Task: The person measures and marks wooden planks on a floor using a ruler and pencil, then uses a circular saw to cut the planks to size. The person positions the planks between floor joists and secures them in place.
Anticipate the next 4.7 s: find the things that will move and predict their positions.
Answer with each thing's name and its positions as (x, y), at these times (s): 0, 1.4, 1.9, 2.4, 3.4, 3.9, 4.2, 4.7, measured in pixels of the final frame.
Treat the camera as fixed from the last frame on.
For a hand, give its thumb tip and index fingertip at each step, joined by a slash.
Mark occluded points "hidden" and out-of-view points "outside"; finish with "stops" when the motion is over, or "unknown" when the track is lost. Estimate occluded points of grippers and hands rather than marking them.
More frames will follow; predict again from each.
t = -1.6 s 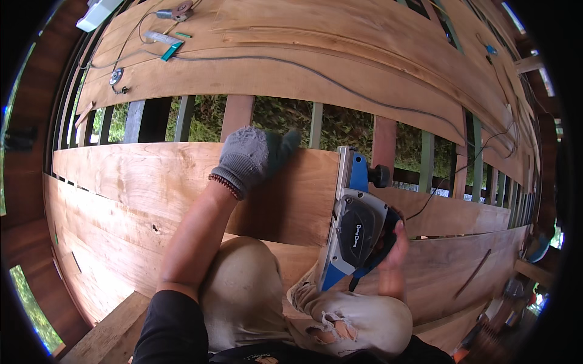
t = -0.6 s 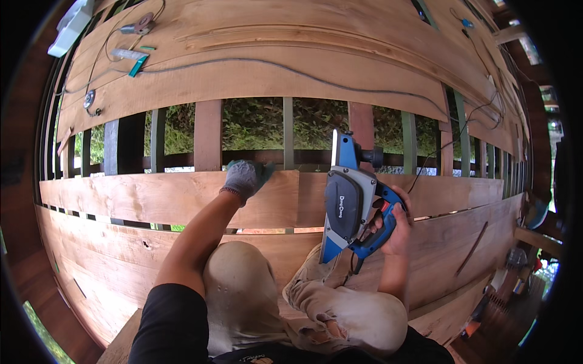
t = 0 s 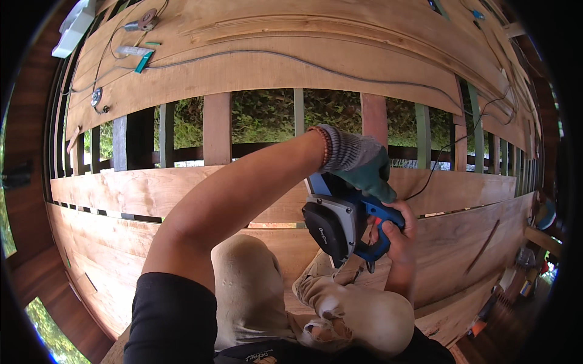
blue and grey electric hand planer: (344, 214) (365, 211) (352, 215) (351, 208) (357, 167) (351, 198) (369, 194) (355, 204)
long wide wooden plank: (164, 193) (184, 192) (177, 196) (165, 203) (162, 206) (166, 201) (177, 197) (177, 192)
left hand: (386, 191)/(367, 187) (271, 142)/(255, 153) (257, 118)/(238, 140) (256, 123)/(240, 127) (256, 124)/(241, 148) (261, 130)/(245, 144) (274, 153)/(264, 164) (387, 169)/(375, 157)
right hand: (387, 222)/(384, 200) (407, 213)/(402, 197) (400, 209)/(390, 191) (400, 200)/(389, 183) (403, 161)/(391, 146) (402, 192)/(393, 174) (417, 202)/(414, 183) (384, 211)/(386, 191)

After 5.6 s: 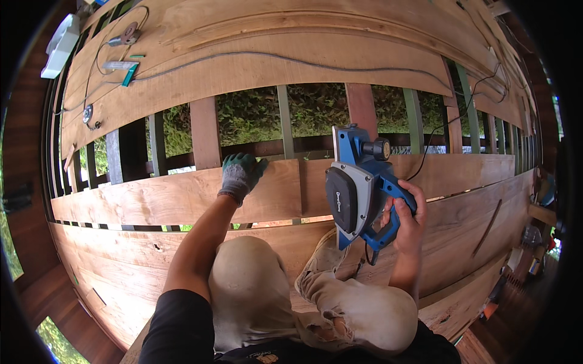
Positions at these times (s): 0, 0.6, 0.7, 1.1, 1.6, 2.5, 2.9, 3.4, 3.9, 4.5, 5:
blue and grey electric hand planer: (359, 191) (354, 202) (354, 203) (345, 205) (349, 168) (352, 164) (351, 174) (352, 148) (351, 164) (365, 197) (368, 204)
long wide wooden plank: (173, 199) (160, 198) (158, 201) (150, 208) (147, 213) (143, 220) (139, 216) (141, 218) (140, 219) (154, 205) (177, 195)
left hand: (265, 162)/(254, 166) (228, 112)/(211, 137) (227, 114)/(211, 140) (228, 118)/(214, 144) (227, 119)/(218, 147) (230, 126)/(222, 153) (228, 119)/(220, 147) (228, 120)/(218, 149) (228, 121)/(217, 150) (243, 127)/(233, 148) (268, 136)/(259, 134)
right hand: (398, 199)/(399, 182) (409, 196)/(398, 174) (408, 196)/(396, 174) (401, 194)/(385, 174) (404, 155)/(388, 139) (403, 149)/(388, 134) (403, 161)/(388, 143) (402, 135)/(385, 120) (404, 155)/(388, 138) (418, 199)/(410, 176) (407, 212)/(407, 195)

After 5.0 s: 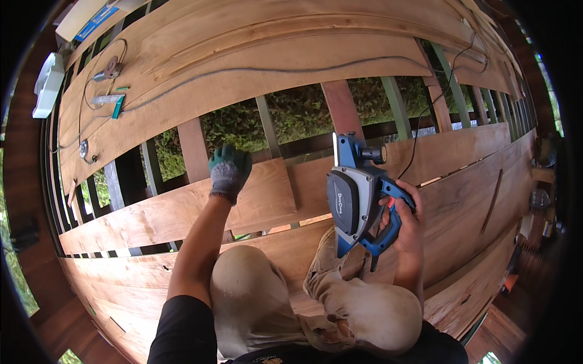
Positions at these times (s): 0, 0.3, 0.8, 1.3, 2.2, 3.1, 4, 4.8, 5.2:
blue and grey electric hand planer: (358, 197) (351, 199) (355, 185) (363, 191) (342, 210) (338, 167) (334, 146) (340, 173) (344, 208)
long wide wooden plank: (175, 215) (174, 210) (174, 210) (171, 213) (128, 244) (109, 268) (105, 267) (105, 265) (112, 260)
left hand: (254, 147)/(245, 147) (367, 150)/(359, 144) (319, 127)/(314, 127) (248, 153)/(237, 166) (208, 136)/(206, 160) (203, 141)/(203, 169) stops
right hand: (398, 198)/(397, 181) (371, 200)/(373, 181) (368, 199)/(370, 182) (405, 192)/(403, 179) (392, 186)/(378, 172) (389, 144)/(370, 131) (382, 119)/(365, 110) (387, 146)/(370, 136) (395, 186)/(380, 172)

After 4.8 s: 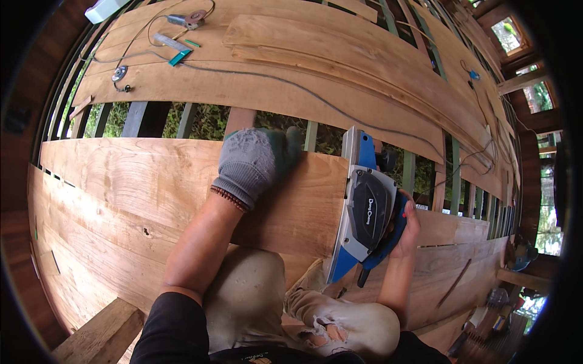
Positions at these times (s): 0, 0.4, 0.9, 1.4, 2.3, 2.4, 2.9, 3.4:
blue and grey electric hand planer: (367, 207) (358, 236) (357, 250) (365, 231) (369, 212) (368, 229) (355, 259) (358, 252)
long wide wooden plank: (188, 186) (193, 184) (200, 184) (198, 185) (198, 182) (200, 181) stops
left hand: (297, 133)/(276, 152) (298, 130)/(276, 152) (293, 128)/(275, 149) (293, 128)/(275, 153) (291, 130)/(276, 148) (293, 129)/(277, 148) (290, 126)/(275, 126) (292, 126)/(275, 147)
right hand: (410, 199)/(399, 189) (404, 229)/(394, 218) (401, 241)/(391, 229) (407, 223)/(395, 211) (414, 205)/(402, 195) (412, 219)/(400, 210) (403, 246)/(391, 236) (403, 239)/(392, 230)

